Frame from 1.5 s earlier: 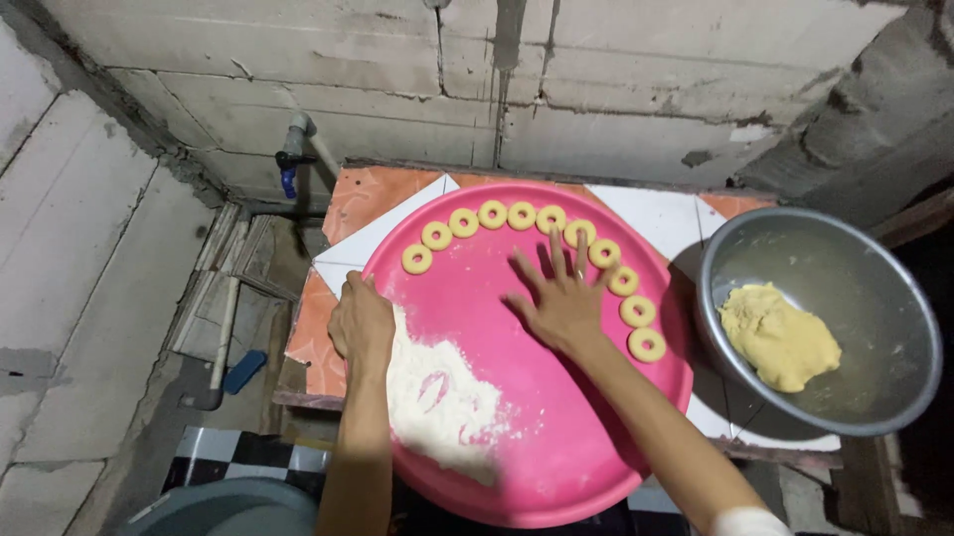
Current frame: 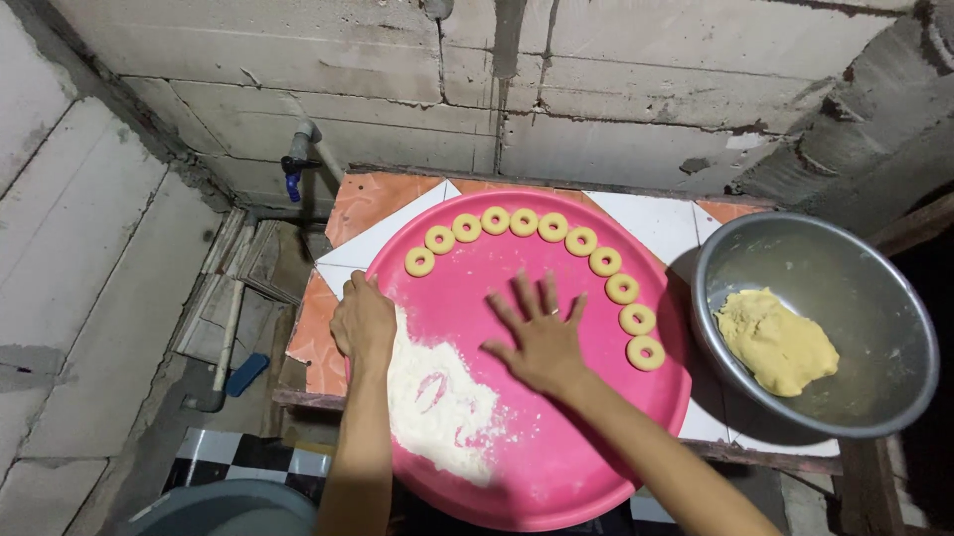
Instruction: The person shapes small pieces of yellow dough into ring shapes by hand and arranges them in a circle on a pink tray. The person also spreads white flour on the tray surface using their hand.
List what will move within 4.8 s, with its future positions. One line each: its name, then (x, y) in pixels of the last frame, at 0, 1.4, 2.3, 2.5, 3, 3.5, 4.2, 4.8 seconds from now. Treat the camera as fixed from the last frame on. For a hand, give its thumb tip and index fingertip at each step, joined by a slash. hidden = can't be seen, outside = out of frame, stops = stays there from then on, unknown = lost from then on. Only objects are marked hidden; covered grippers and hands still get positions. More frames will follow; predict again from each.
right hand: (477, 341)/(487, 295) (460, 330)/(468, 286) (449, 363)/(448, 311) (480, 307)/(489, 264) (480, 315)/(488, 272) (485, 333)/(495, 288) (446, 329)/(450, 287) (492, 305)/(498, 267)

